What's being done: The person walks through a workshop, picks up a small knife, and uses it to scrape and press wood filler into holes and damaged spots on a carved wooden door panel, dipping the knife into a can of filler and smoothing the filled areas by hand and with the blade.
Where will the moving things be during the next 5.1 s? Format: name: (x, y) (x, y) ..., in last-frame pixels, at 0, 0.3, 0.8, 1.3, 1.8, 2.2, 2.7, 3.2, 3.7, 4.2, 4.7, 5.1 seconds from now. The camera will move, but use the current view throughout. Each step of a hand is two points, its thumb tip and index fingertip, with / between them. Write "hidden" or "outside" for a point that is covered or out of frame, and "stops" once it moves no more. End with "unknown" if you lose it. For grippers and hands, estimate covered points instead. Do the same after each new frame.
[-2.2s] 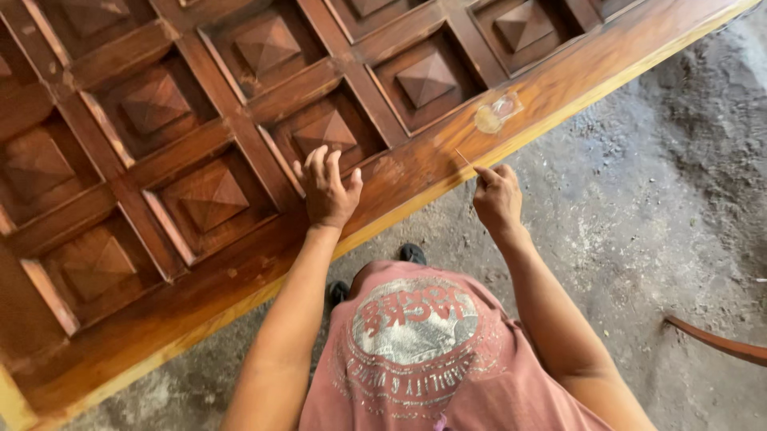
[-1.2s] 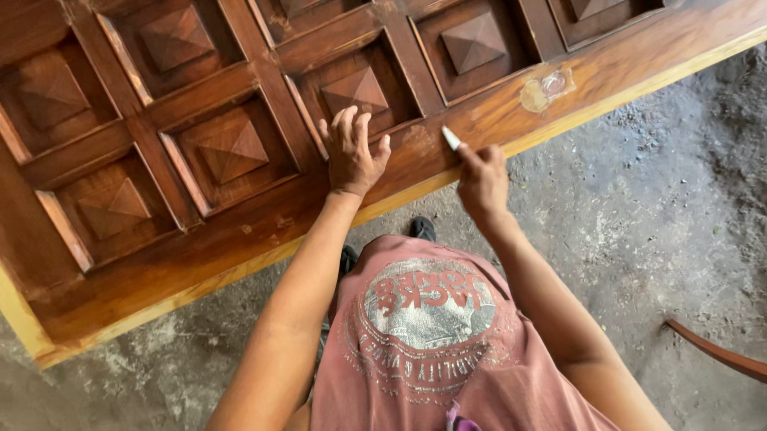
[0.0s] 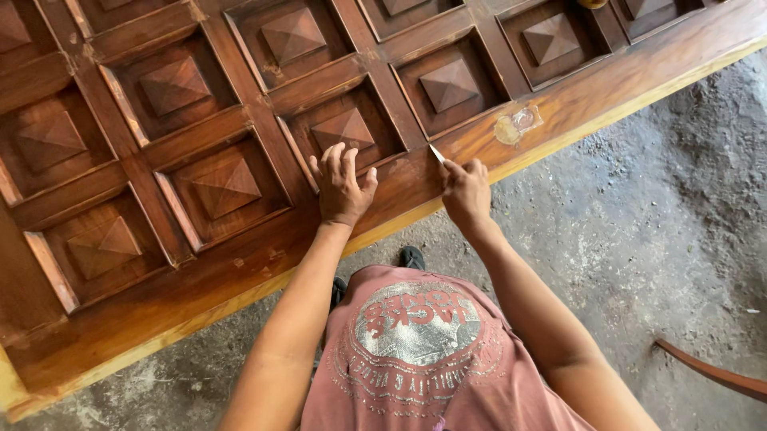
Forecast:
small pointed knife: (443, 162) (438, 171) (460, 177) (477, 184) (484, 149) (457, 165) (448, 162) (450, 185) (529, 142) (525, 115) (495, 159) (548, 132)
left hand: (374, 170)/(354, 149) (373, 169)/(354, 149) (373, 169)/(354, 149) (373, 170)/(355, 150) (374, 166)/(355, 146) (376, 166)/(355, 147) (377, 168)/(357, 148) (378, 169)/(358, 148) (360, 170)/(341, 155) (349, 173)/(326, 164) (359, 177)/(328, 166) (365, 174)/(331, 162)
right hand: (441, 179)/(432, 168) (441, 182)/(431, 177) (461, 186)/(454, 177) (481, 191)/(479, 182) (485, 149)/(478, 146) (461, 167)/(456, 158) (448, 180)/(439, 168) (458, 181)/(451, 172) (540, 153)/(529, 142) (538, 121)/(518, 115) (512, 167)/(498, 152) (555, 130)/(540, 124)

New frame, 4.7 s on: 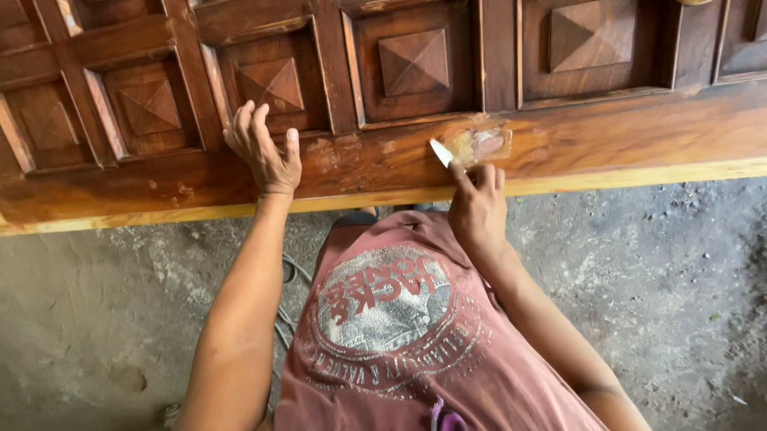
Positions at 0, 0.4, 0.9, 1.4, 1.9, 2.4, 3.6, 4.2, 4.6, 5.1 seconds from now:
small pointed knife: (453, 164) (518, 161) outside (744, 59) (644, 140) (563, 179) (536, 182) (384, 218) (340, 227) (302, 211)
left hand: (294, 129)/(264, 106) (299, 129)/(267, 103) (304, 127)/(272, 102) (302, 125)/(269, 102) (300, 125)/(268, 103) (296, 124)/(266, 101) (256, 122)/(247, 94) (181, 195)/(178, 203) (155, 204)/(154, 210) (157, 213)/(152, 211)
right hand: (470, 180)/(459, 157) (530, 160)/(512, 147) outside outside (663, 156)/(650, 150) (569, 196)/(568, 182) (545, 194)/(539, 182) (395, 229)/(391, 220) (347, 236)/(344, 227) (314, 224)/(305, 213)

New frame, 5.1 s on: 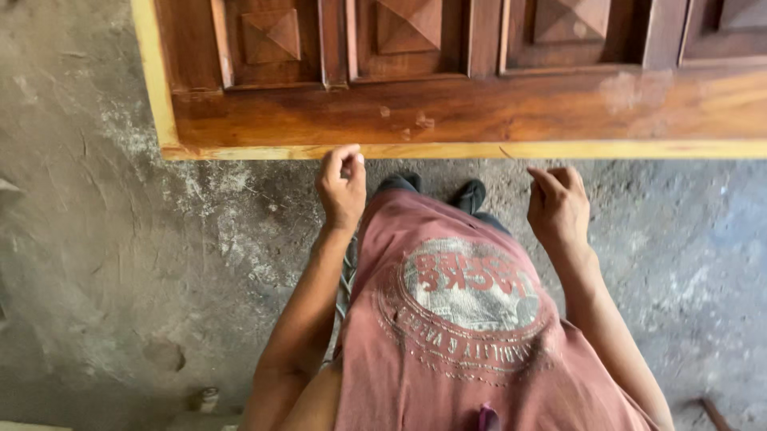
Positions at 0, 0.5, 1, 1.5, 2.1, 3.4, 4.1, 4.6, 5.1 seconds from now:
small pointed knife: (526, 169) (488, 164) (486, 176) (434, 176) (502, 170) (554, 169) (539, 166) (516, 163) (485, 158)
left hand: (361, 154)/(357, 151) (419, 72)/(403, 34) (435, 84)/(424, 44) (438, 83)/(426, 42) stops
right hand: (538, 184)/(530, 171) (500, 180)/(490, 166) (476, 197)/(482, 180) (457, 190)/(454, 173) (489, 184)/(491, 168) (525, 184)/(523, 167) (536, 184)/(532, 162) (512, 164)/(509, 148) (490, 172)/(488, 156)

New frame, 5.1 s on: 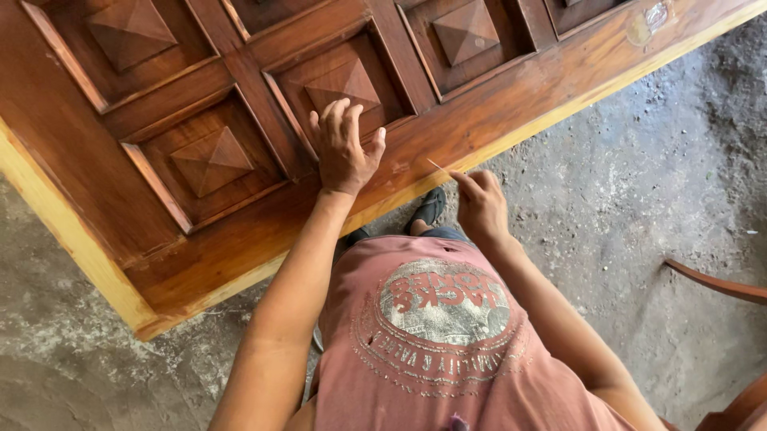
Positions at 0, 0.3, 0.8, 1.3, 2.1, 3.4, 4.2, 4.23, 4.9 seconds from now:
small pointed knife: (448, 172) (479, 187) (520, 181) (536, 106) (518, 46) (428, 7) (435, 3) (440, 7) (427, 37)
left hand: (382, 128)/(359, 104) (381, 127)/(357, 103) (375, 91)/(351, 84) (366, 82)/(328, 84) (372, 78)/(326, 83) (378, 73)/(331, 84) stops
right hand: (458, 181)/(450, 170) (485, 196)/(480, 186) (528, 189)/(525, 178) (554, 114)/(545, 103) (529, 50)/(518, 49) (444, 1)/(430, 8) outside/(441, 5) (457, 2)/(443, 6) (452, 45)/(433, 33)

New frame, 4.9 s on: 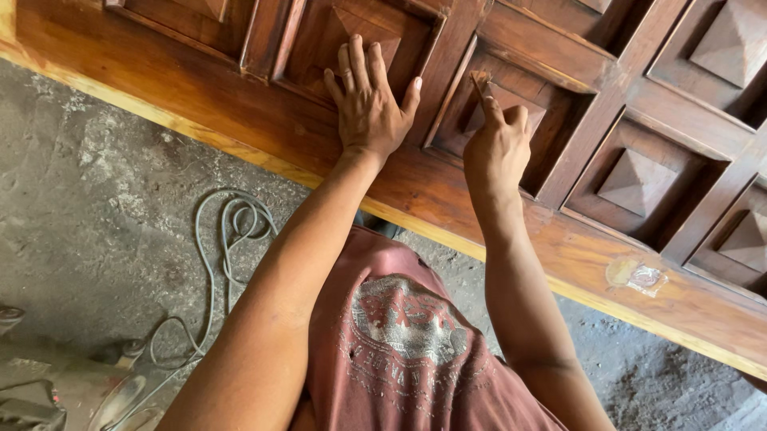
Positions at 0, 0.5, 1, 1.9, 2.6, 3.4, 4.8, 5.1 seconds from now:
small pointed knife: (483, 97) (468, 100) (466, 108) (548, 114) (554, 119) (495, 232) (572, 296) outside
left hand: (415, 80)/(370, 43) (415, 81)/(370, 44) (413, 80)/(369, 43) (414, 78)/(369, 40) (413, 80)/(369, 43) (408, 77)/(364, 40) (357, 143)/(355, 135) (404, 191)/(389, 194)
right hand: (493, 127)/(491, 100) (462, 126)/(472, 100) (465, 126)/(468, 109) (553, 130)/(550, 113) (577, 138)/(564, 123) (501, 247)/(494, 230) (569, 320)/(575, 299) outside

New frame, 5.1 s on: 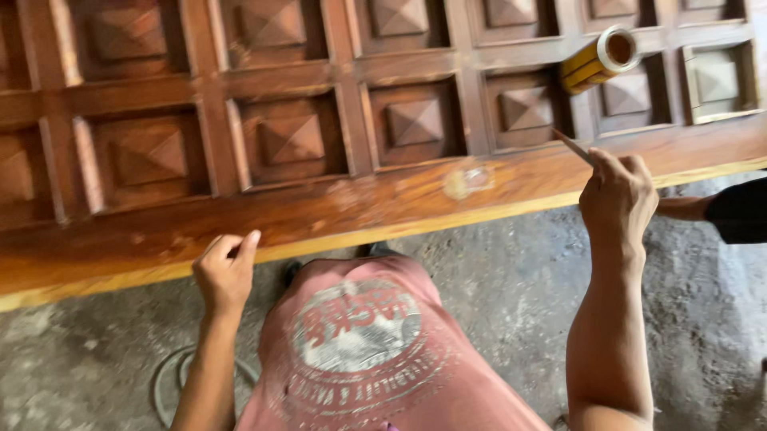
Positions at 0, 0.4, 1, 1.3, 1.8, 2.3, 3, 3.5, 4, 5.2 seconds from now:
small pointed knife: (584, 153) (642, 64) (646, 77) (456, 124) (339, 108) (350, 141) (283, 131) (280, 125) (287, 128) (291, 126)
left hand: (252, 233)/(243, 244) (310, 238)/(307, 234) (226, 204)/(201, 192) (186, 171)/(135, 171) (199, 175)/(151, 175) (205, 171)/(171, 166) (270, 134)/(285, 127) (265, 134)/(284, 119) (269, 134)/(289, 127) (275, 133)/(293, 125)
right hand: (602, 164)/(591, 157) (658, 68)/(656, 89) (653, 89)/(646, 93) (473, 128)/(469, 125) (359, 111)/(341, 105) (360, 145)/(357, 141) (399, 213)/(407, 198) (401, 217)/(416, 202) stops

